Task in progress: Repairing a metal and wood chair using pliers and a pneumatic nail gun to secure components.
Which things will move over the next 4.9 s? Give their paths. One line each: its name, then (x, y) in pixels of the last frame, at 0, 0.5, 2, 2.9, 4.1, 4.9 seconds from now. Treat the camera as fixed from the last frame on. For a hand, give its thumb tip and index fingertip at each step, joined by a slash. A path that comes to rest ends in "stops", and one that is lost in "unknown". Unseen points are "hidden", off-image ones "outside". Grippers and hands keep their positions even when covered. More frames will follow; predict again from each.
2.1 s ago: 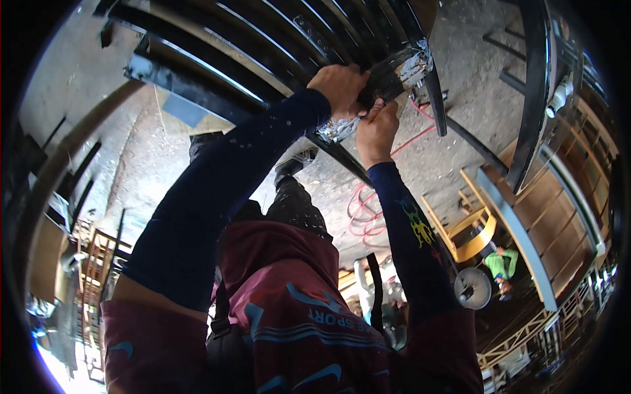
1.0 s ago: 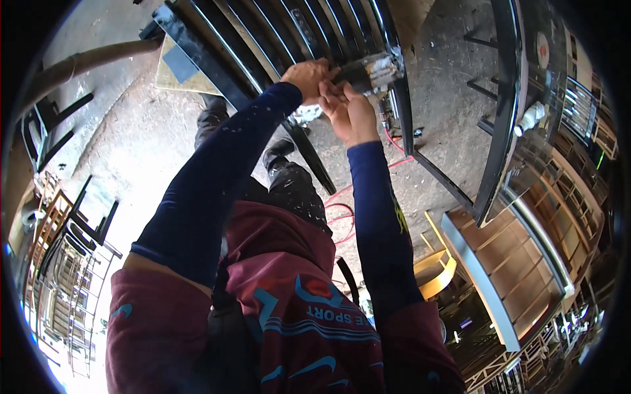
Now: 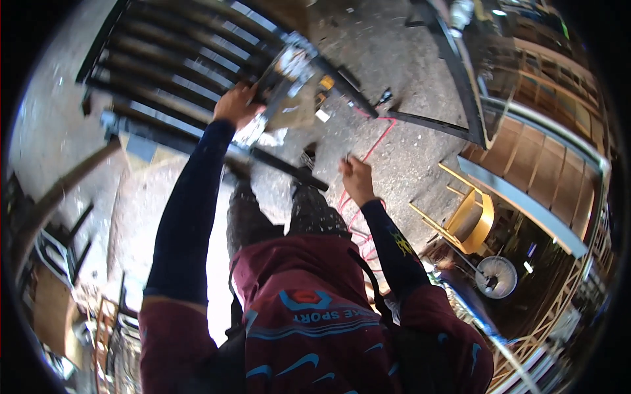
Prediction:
left hand: (260, 109)/(253, 86) (225, 118)/(222, 100) (253, 82)/(246, 82) (317, 275)/(308, 280) (187, 302)/(187, 298) (100, 274)/(105, 276)
right hand: (338, 161)/(340, 165) (356, 148)/(358, 151) (334, 156)/(335, 154) (346, 124)/(351, 122) (208, 235)/(209, 227) (197, 306)/(202, 304)

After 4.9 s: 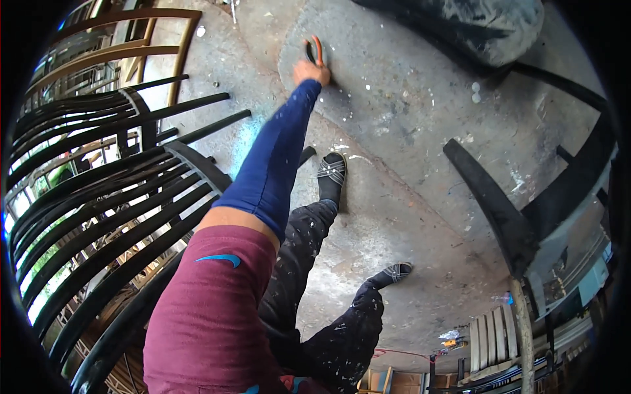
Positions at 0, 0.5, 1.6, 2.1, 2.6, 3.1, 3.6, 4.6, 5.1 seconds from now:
orange and black pliers: (315, 57) (377, 379) outside outside (468, 385) stops
left hand: (322, 62)/(310, 70) (359, 368)/(359, 363) outside outside (474, 383)/(487, 382) (472, 378)/(492, 372) stops
right hand: (349, 365)/(350, 364) (361, 388)/(396, 372) outside outside (463, 385)/(473, 386) (465, 384)/(472, 386) (463, 383)/(467, 384) (472, 381)/(463, 383) (472, 384)/(462, 386)

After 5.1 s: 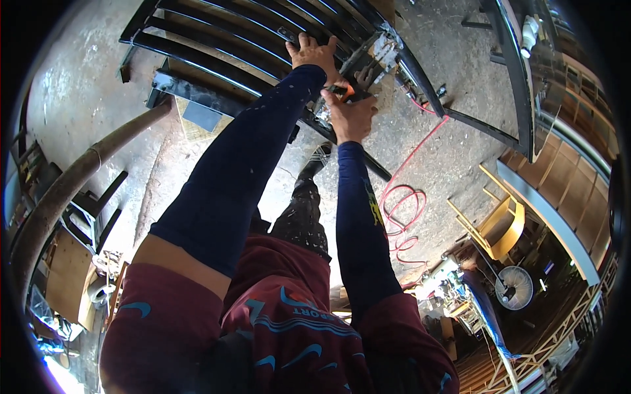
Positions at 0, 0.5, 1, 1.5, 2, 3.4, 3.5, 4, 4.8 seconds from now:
orange and black pliers: (353, 91) (371, 78) (365, 74) (363, 89) (370, 96) (368, 80) (367, 78) (374, 76) (375, 74)
left hand: (347, 83)/(335, 35) (346, 81)/(332, 34) (339, 81)/(327, 33) (344, 86)/(334, 36) (344, 90)/(332, 39) (380, 92)/(384, 91) (381, 91)/(384, 89) (386, 86)/(390, 87) (384, 98)/(381, 92)
right hand: (323, 91)/(368, 103) (382, 81)/(381, 62) (381, 79)/(379, 64) (357, 95)/(373, 91) (366, 118)/(384, 90) (391, 98)/(382, 68) (392, 99)/(383, 67) (389, 96)/(380, 63) (386, 91)/(380, 60)

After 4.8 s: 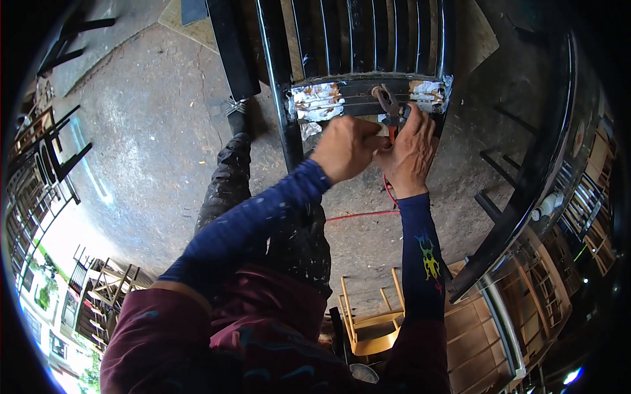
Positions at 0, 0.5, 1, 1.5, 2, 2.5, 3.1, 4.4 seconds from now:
orange and black pliers: (391, 112) (391, 112) (395, 111) (405, 171) (392, 145) (388, 170) (393, 133) (375, 125)
left hand: (379, 141)/(381, 133) (358, 84)/(374, 20) (349, 76)/(355, 38) (355, 111)/(357, 78) (362, 111)/(355, 78) (368, 104)/(357, 76) (364, 102)/(351, 71) (350, 89)/(343, 66)
right hand: (385, 139)/(411, 104) (394, 129)/(419, 99) (392, 132)/(423, 107) (390, 184)/(416, 164) (391, 154)/(411, 136) (376, 181)/(390, 171) (389, 140)/(391, 137) (381, 138)/(354, 111)

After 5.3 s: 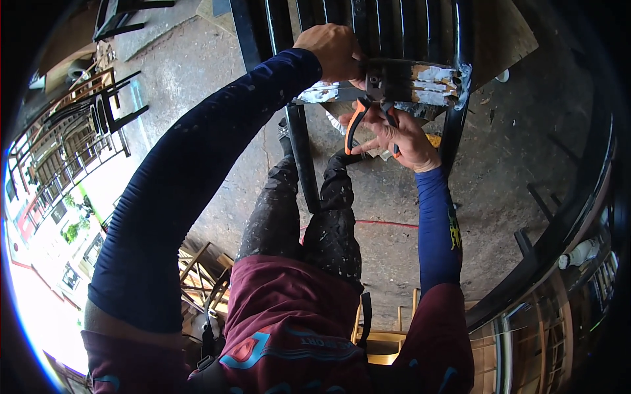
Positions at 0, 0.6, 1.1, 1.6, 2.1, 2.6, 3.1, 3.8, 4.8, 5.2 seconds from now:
orange and black pliers: (373, 110) (382, 114) (392, 115) (384, 112) (383, 115) (384, 115) (385, 113) (365, 111) (340, 99) (363, 125)
left hand: (360, 80)/(358, 58) (364, 79)/(360, 56) (369, 87)/(362, 58) (367, 84)/(361, 56) (364, 79)/(359, 55) (369, 79)/(357, 62) (366, 81)/(352, 65) (356, 79)/(361, 57) (362, 67)/(371, 59) (362, 83)/(360, 59)
right hand: (377, 121)/(363, 112) (386, 124)/(366, 117) (388, 126)/(374, 118) (385, 118)/(372, 117) (385, 124)/(377, 123) (385, 122)/(368, 118) (389, 123)/(371, 105) (371, 106)/(352, 118) (373, 103)/(317, 79) (357, 128)/(349, 131)

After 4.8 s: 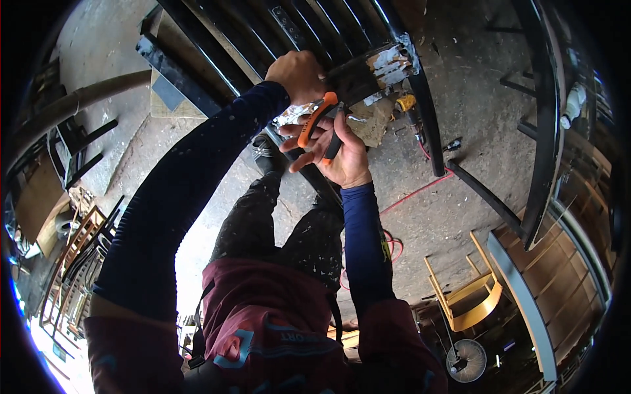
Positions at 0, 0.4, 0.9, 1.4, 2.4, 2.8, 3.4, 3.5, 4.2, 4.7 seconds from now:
orange and black pliers: (324, 120) (352, 128) (356, 117) (356, 112) (367, 123) stops
yellow pneumatic nail gun: (410, 112) (410, 112) (410, 112) (410, 112) (410, 112) (414, 108) (525, 65) (519, 53) (382, 2) (371, 1)
left hand: (322, 83)/(323, 72) (330, 96)/(314, 78) (348, 108)/(328, 75) (344, 92)/(331, 81) (286, 103)/(281, 72) (309, 107)/(300, 77) (326, 104)/(315, 75) (327, 103)/(317, 74) (345, 96)/(329, 77) (346, 96)/(330, 78)
right hand: (355, 108)/(299, 115) (351, 134)/(346, 141) (369, 125)/(372, 115) (356, 97)/(357, 84) (404, 133)/(412, 123) (405, 117)/(410, 109) (505, 84)/(494, 60) (505, 73)/(490, 50) (414, 17)/(411, 13) (408, 16)/(407, 12)

